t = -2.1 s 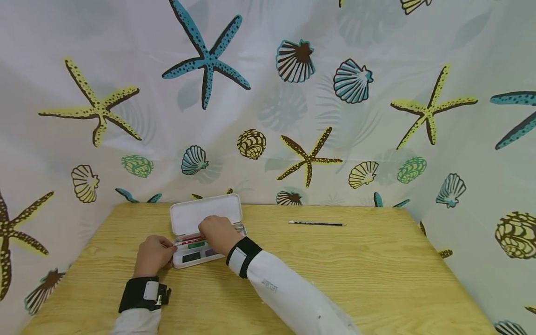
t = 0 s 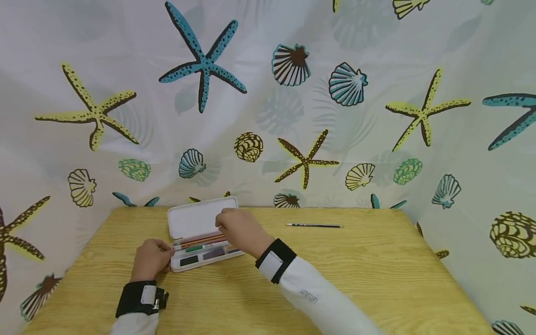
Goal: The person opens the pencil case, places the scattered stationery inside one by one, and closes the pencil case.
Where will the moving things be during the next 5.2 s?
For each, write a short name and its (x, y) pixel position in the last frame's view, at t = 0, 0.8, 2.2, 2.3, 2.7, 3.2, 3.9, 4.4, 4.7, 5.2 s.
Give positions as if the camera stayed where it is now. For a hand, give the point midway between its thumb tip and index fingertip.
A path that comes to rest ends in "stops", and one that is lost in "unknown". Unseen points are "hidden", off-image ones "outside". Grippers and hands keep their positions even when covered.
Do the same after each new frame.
dark blue pencil: (315, 225) (315, 225) (315, 225) (315, 225) (315, 225) (314, 228) (314, 229) (310, 222) (302, 219) (287, 213)
right hand: (223, 225) (287, 209) (306, 220) (306, 220) (306, 222) (307, 224) (307, 224) (304, 218) (295, 215) (281, 210)

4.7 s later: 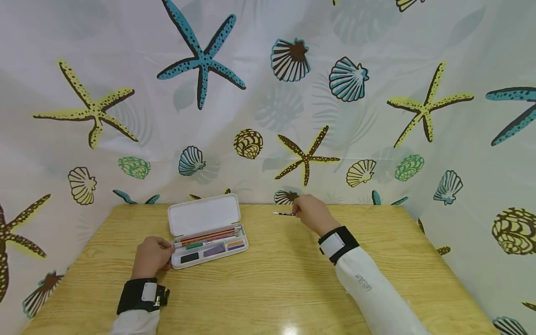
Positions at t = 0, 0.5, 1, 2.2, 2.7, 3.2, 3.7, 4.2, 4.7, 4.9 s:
dark blue pencil: (302, 216) (287, 210) (266, 210) (217, 222) (211, 224) (208, 230) (207, 234) stops
right hand: (295, 212) (282, 208) (262, 208) (217, 220) (210, 223) (207, 226) (205, 232) (206, 235) (208, 232) (212, 228)

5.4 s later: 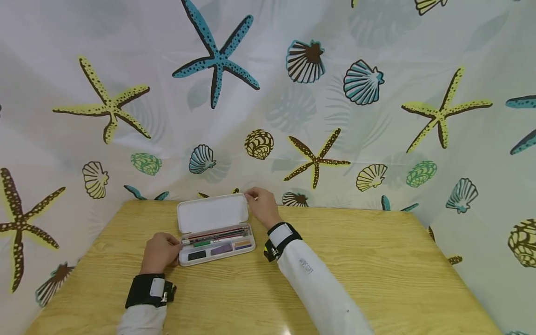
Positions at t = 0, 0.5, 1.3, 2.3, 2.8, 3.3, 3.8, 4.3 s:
left hand: (186, 242) (187, 242) (187, 242) (181, 229) (193, 232) (198, 241) stops
right hand: (247, 194) (254, 195) (251, 196) (251, 215) (251, 222) (247, 228) stops

